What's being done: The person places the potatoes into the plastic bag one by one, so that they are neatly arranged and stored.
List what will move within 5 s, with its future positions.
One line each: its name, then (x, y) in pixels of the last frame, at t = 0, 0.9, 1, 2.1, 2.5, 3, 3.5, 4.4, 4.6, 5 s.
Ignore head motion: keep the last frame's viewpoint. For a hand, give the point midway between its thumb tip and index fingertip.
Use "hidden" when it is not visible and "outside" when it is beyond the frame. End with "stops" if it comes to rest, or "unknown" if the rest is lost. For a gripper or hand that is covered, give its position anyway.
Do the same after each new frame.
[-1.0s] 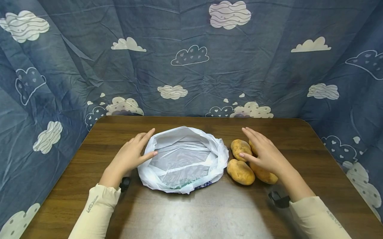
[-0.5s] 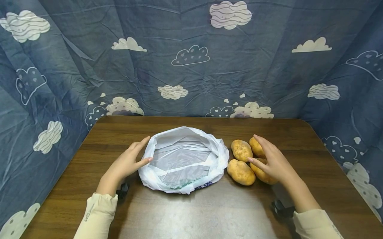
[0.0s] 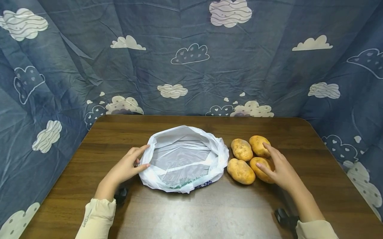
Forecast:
yellow potato: (263, 170) (264, 169) (264, 169) (268, 165) (271, 162) (266, 155) (255, 148) (225, 140) (217, 140) (203, 142)
right hand: (264, 153) (269, 164) (269, 165) (273, 163) (278, 161) (273, 154) (260, 146) (229, 139) (221, 139) (207, 142)

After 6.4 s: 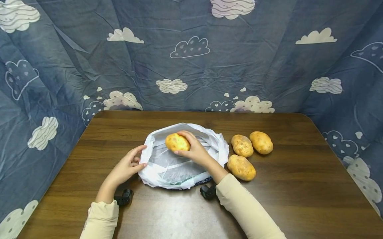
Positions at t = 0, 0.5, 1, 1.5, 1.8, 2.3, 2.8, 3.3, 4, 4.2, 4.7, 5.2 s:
right hand: (182, 142) (177, 144) (176, 145) (178, 144) (180, 143) (183, 141) (193, 139) (205, 142) (219, 147) (225, 149) (238, 153) (246, 158)

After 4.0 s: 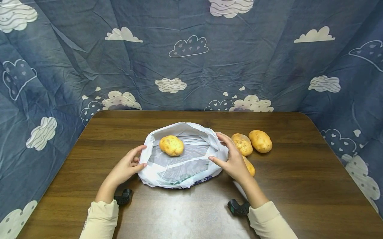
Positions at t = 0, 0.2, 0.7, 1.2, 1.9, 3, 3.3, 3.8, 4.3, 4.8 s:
brownish yellow potato: (247, 167) (247, 167) (247, 167) (247, 167) (240, 165) (241, 164) (241, 163) (241, 161) (241, 158) (233, 151)
right hand: (219, 146) (224, 148) (237, 152) (245, 157) (247, 164) (248, 164) (249, 163) (249, 161) (251, 159) (243, 154)

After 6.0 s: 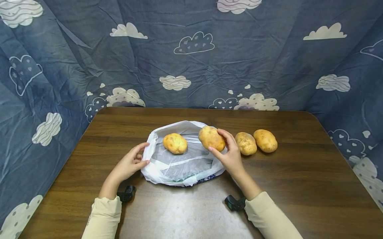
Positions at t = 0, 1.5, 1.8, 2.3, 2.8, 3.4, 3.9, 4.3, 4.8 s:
brownish yellow potato: (212, 139) (197, 138) stops
right hand: (219, 139) (202, 137) (202, 137) (203, 137) (203, 136) (214, 131) (229, 129) (243, 129) (259, 130)

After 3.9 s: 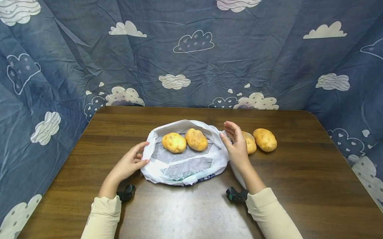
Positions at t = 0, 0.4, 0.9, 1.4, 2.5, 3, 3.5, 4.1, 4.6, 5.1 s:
smooth golden potato: (265, 140) (265, 140) (265, 140) (265, 140) (265, 139) (266, 138) (267, 135) (259, 133) (247, 133) (235, 135)
right hand: (229, 128) (242, 128) (259, 129) (274, 131) (273, 139) (275, 139) (276, 137) (268, 135) (258, 136) (246, 138)

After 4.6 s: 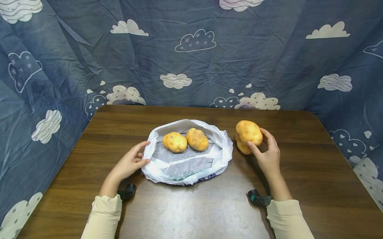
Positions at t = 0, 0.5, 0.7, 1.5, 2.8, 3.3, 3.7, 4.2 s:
smooth golden potato: (249, 133) (237, 135) (232, 136) (216, 143) (191, 152) (183, 155) (178, 158) (174, 159)
right hand: (259, 136) (247, 138) (243, 139) (225, 145) (202, 153) (194, 156) (188, 157) (184, 158)

